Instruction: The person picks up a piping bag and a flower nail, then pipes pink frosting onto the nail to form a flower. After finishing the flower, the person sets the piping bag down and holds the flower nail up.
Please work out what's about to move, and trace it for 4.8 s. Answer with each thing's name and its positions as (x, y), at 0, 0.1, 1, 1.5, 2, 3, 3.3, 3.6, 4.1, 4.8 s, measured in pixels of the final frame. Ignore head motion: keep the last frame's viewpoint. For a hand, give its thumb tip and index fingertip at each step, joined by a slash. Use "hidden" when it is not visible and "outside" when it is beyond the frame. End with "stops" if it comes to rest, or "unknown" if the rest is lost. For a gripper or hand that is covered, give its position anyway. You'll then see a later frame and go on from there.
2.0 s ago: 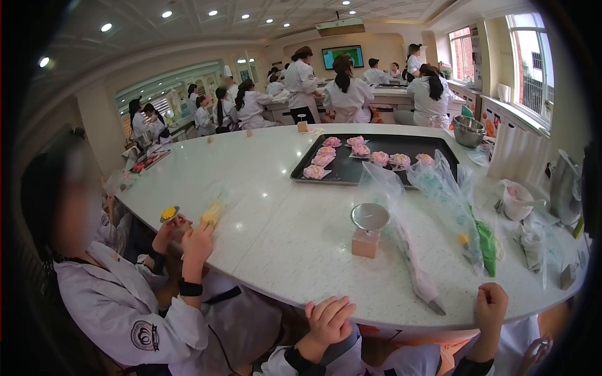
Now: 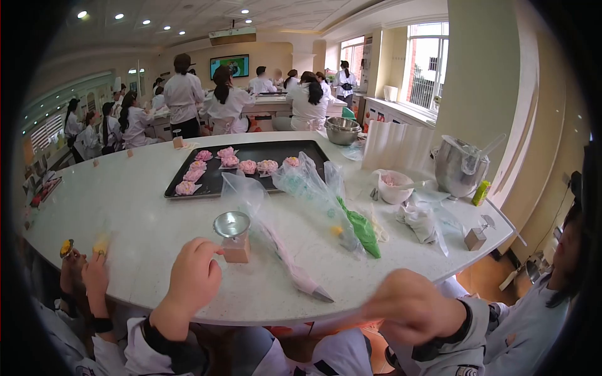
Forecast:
pink frosting piping bag: (276, 244) (276, 244) (370, 156) (388, 145) (392, 149) (377, 139) (382, 152) (367, 160) (345, 177) (340, 187)
metal flower nail: (231, 224) (231, 224) (266, 232) (261, 224) (262, 226) (264, 226) (264, 227) (258, 222) (280, 255) (279, 261)
left hand: (205, 266)/(201, 255) (219, 264)/(218, 255) (280, 247)/(276, 229) (270, 230)/(269, 227) (270, 232)/(270, 228) (269, 233)/(272, 229) (268, 234)/(271, 231) (267, 235)/(269, 226) (279, 267)/(293, 257) (278, 272)/(295, 264)
right hand: (382, 335)/(369, 321) (339, 305)/(332, 284) (377, 181)/(350, 168) (382, 129)/(368, 133) (386, 132)/(381, 125) (366, 134)/(351, 123) (369, 135)/(361, 147) (355, 140)/(340, 135) (314, 163)/(299, 164) (306, 172)/(288, 178)

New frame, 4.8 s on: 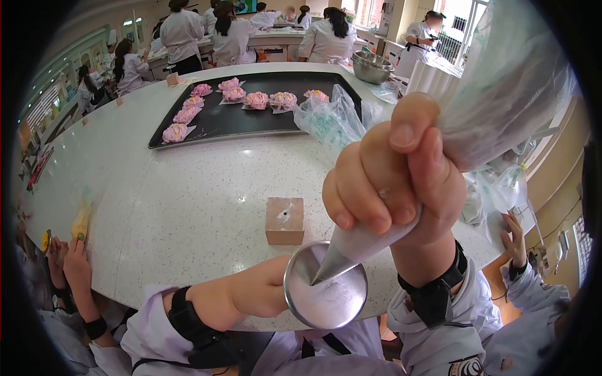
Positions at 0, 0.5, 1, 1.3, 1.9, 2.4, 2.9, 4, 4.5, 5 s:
metal flower nail: (325, 285) (326, 283) (326, 280) (325, 279) (322, 278) (320, 276) (318, 276) (315, 273) (314, 269) (313, 264)

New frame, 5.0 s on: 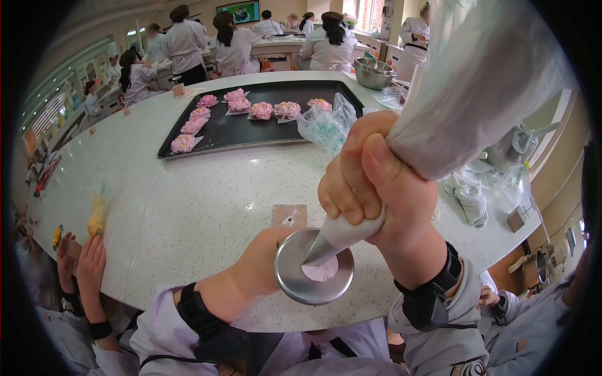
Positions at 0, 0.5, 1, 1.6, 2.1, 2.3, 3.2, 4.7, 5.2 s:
pink frosting piping bag: (409, 158) (407, 159) (404, 160) (400, 160) (398, 161) (399, 161) (404, 155) (440, 100) (424, 79)
metal flower nail: (314, 266) (314, 261) (312, 256) (311, 250) (308, 246) (307, 244) hidden (298, 230) (294, 231)
left hand: (322, 271)/(328, 245) (320, 269)/(325, 241) (318, 261)/(321, 237) (315, 255)/(315, 232) (317, 257)/(313, 222) (317, 256)/(312, 220) unknown

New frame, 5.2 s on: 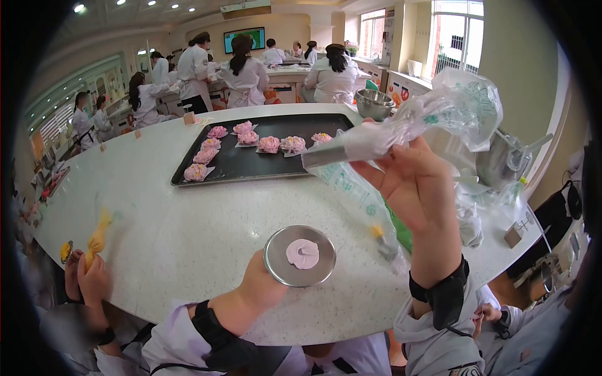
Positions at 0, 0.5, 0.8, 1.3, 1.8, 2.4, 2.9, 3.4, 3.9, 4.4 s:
pink frosting piping bag: (406, 127) (450, 154) (440, 171) (439, 207) (425, 194) (438, 199) (422, 216) (396, 231) (397, 234) (400, 237)
metal flower nail: (300, 256) (307, 266) (311, 272) (321, 284) (326, 272) (324, 270) (328, 296) (325, 304) (326, 303) hidden
left hand: (299, 256)/(306, 241) (304, 266)/(312, 245) (316, 284)/(319, 256) (318, 294)/(327, 277) (318, 282)/(321, 280) (317, 279)/(326, 278) (328, 315)/(342, 279) (319, 325)/(338, 298) (320, 321)/(339, 296) unknown
right hand: (400, 142)/(392, 113) (477, 155)/(446, 123) (475, 155)/(437, 137) (462, 178)/(434, 117) (467, 148)/(445, 118) (472, 149)/(462, 119) (448, 178)/(423, 178) (427, 212)/(399, 211) (430, 225)/(400, 234) (431, 223)/(403, 243)

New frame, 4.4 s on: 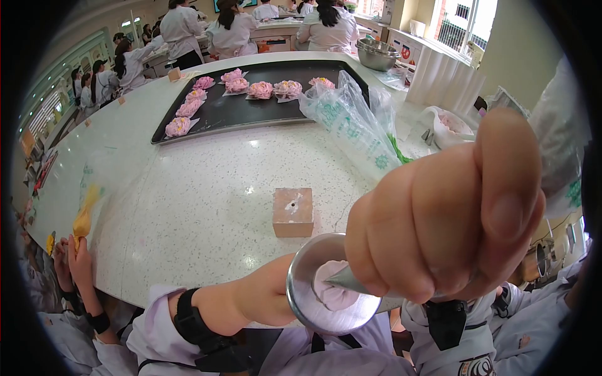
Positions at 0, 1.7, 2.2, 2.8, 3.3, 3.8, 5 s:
pink frosting piping bag: (499, 202) (494, 200) (496, 200) (494, 202) (498, 204) (486, 204) (495, 217)
right hand: (543, 180)/(515, 215) (532, 145)/(514, 175) (534, 147)/(510, 171) (527, 134)/(520, 139) (533, 150)/(516, 159) (496, 123)/(484, 117) (538, 176)/(513, 188)

